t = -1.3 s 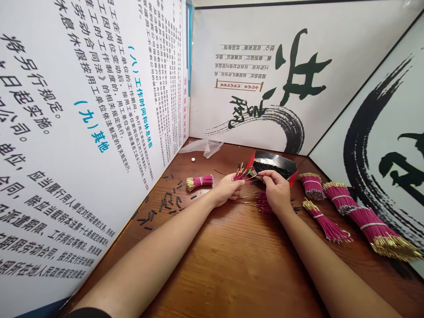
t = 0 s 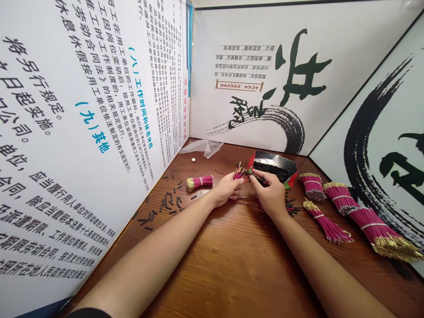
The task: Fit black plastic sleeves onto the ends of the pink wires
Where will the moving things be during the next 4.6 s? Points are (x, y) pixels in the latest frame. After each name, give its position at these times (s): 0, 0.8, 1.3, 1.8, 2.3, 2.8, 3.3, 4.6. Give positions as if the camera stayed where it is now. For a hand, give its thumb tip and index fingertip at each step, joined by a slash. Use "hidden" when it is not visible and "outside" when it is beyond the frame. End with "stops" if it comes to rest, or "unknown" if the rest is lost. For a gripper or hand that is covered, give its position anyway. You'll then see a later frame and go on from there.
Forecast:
left hand: (248, 180)/(244, 179) (246, 180)/(240, 179) (242, 183)/(242, 179) (237, 183)/(238, 182) (237, 183)/(235, 181) (236, 175)/(238, 179) (242, 176)/(238, 176) (248, 184)/(245, 182)
right hand: (251, 176)/(252, 171) (263, 182)/(256, 179) (264, 183)/(257, 181) (263, 183)/(257, 181) (263, 183)/(257, 181) (263, 182)/(257, 180) (264, 181)/(258, 178) (256, 173)/(254, 171)

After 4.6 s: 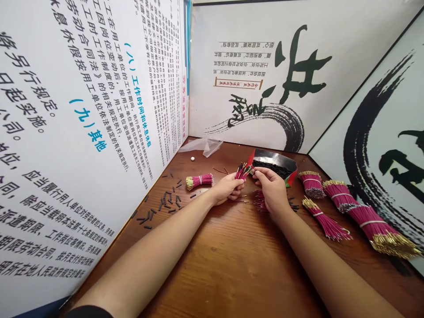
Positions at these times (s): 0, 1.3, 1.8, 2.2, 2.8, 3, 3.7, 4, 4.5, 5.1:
bunch of pink wires: (240, 174) (239, 173) (237, 172) (234, 170) (235, 170) (235, 172) (236, 171) (235, 170) (233, 169) (231, 169)
black plastic sleeve: (253, 172) (253, 172) (249, 171) (245, 171) hidden hidden hidden hidden hidden hidden
left hand: (247, 182)/(244, 181) (246, 179)/(240, 180) (246, 178)/(240, 178) (244, 176)/(241, 175) (239, 176)/(240, 178) (235, 175)/(237, 178) (242, 177)/(235, 178) (241, 177)/(234, 177) stops
right hand: (255, 171)/(253, 169) (257, 173)/(254, 173) (251, 173)/(252, 171) (245, 176)/(248, 170) (268, 173)/(263, 170) (269, 174)/(264, 175) (267, 173)/(263, 172) (266, 172)/(260, 171) (248, 165)/(250, 165) (248, 166)/(250, 163)

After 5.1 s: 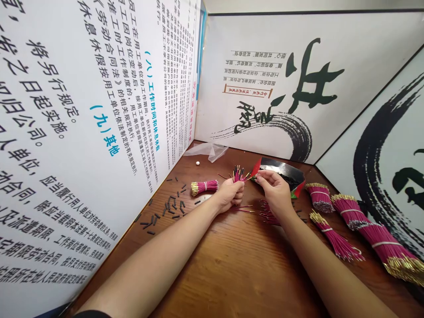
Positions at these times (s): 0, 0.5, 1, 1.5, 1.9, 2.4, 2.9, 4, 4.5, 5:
right hand: (257, 176)/(258, 173) (257, 176)/(258, 173) (253, 178)/(256, 172) (249, 180)/(251, 175) (247, 181)/(249, 176) (273, 182)/(268, 181) (269, 186)/(268, 189) (259, 177)/(259, 178) (259, 176)/(256, 177) (256, 177)/(252, 174)

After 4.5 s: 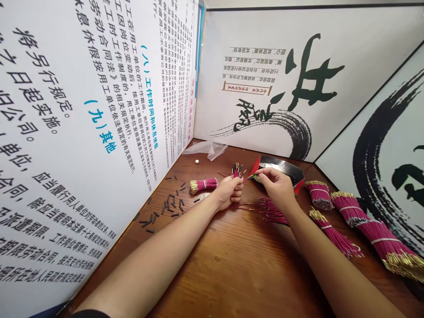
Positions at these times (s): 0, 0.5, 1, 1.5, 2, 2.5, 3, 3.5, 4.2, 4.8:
black plastic sleeve: (254, 174) (251, 175) (247, 174) (247, 174) (246, 174) (246, 174) (246, 174) hidden hidden hidden
left hand: (246, 180)/(238, 181) (249, 180)/(241, 182) (248, 178)/(241, 182) (249, 179)/(244, 182) (249, 179)/(242, 182) (249, 179)/(241, 182) (249, 179)/(240, 182) (248, 181)/(241, 180) (247, 186)/(241, 183) (240, 187)/(245, 185)
right hand: (258, 174)/(256, 174) (255, 174)/(252, 172) (248, 178)/(250, 173) (248, 179)/(250, 174) (248, 179)/(249, 174) (247, 179)/(251, 174) (251, 178)/(253, 171) (268, 185)/(266, 185) stops

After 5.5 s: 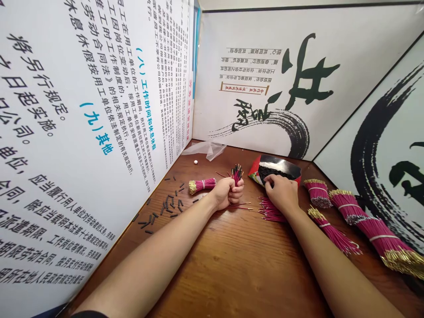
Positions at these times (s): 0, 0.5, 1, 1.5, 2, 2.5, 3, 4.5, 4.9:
black plastic sleeve: hidden (262, 169) (251, 173) (247, 175) (247, 175) (247, 175) (247, 176) hidden hidden
left hand: (237, 189)/(237, 185) (239, 181)/(240, 183) (246, 180)/(240, 182) (243, 183)/(239, 183) (245, 183)/(239, 183) (246, 182)/(238, 183) (247, 183)/(240, 183) (240, 179)/(234, 183) (235, 178)/(232, 183)
right hand: (268, 182)/(264, 182) (266, 173)/(261, 171) (251, 172)/(252, 171) (246, 174)/(247, 174) (247, 174)/(248, 173) (250, 174)/(250, 173) (249, 174)/(249, 173) (264, 174)/(259, 172) (266, 184)/(265, 185)

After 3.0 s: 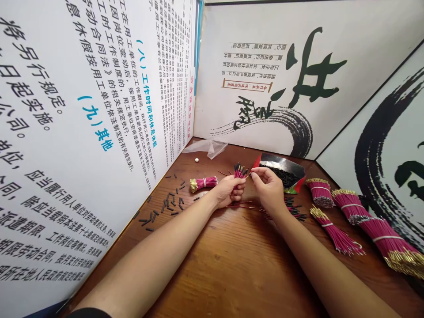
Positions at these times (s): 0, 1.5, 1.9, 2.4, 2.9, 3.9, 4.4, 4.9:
black plastic sleeve: hidden hidden hidden hidden (265, 169) (257, 168) (257, 169) (252, 172)
left hand: (249, 181)/(242, 181) (242, 178)/(236, 182) (237, 176)/(233, 182) (234, 176)/(233, 179) (238, 177)/(233, 181) (250, 181)/(245, 180) stops
right hand: (251, 173)/(251, 172) (266, 173)/(262, 171) (268, 183)/(266, 183) (268, 181)/(267, 182) (268, 172)/(264, 170) (259, 167)/(255, 166) (260, 167)/(256, 165) (254, 170)/(252, 167)

